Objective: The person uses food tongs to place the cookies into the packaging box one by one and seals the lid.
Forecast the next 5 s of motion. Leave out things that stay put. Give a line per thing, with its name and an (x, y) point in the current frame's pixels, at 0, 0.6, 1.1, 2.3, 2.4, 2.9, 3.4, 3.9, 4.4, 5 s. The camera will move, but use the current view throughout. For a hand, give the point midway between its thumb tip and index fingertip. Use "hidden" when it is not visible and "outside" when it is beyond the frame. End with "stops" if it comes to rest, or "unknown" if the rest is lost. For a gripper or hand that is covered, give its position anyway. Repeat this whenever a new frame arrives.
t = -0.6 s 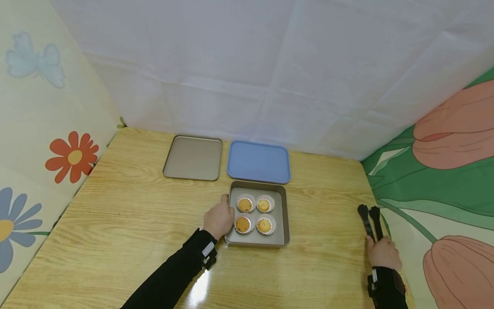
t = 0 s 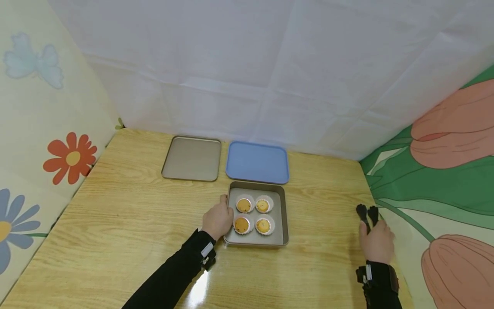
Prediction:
square metal box lid: (192, 159) (192, 159) (192, 159) (192, 159) (192, 162) (196, 162) (219, 145) (238, 149) (261, 154) (269, 158)
left hand: (220, 202) (221, 199) (202, 184) (205, 185) (205, 185) (205, 181) (208, 170) (209, 161) (228, 166) (233, 171)
right hand: (368, 223) (318, 192) (282, 187) (268, 205) (275, 205) (278, 211) (278, 211) (278, 210) (267, 186) (275, 173)

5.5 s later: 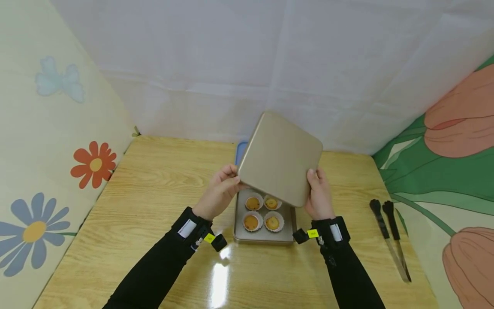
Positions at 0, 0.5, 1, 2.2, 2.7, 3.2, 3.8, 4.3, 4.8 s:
square metal box lid: (280, 158) (275, 183) (272, 194) (266, 207) stops
left hand: (235, 176) (235, 175) (233, 183) (231, 197) stops
right hand: (304, 166) (301, 175) (294, 185) (284, 199) stops

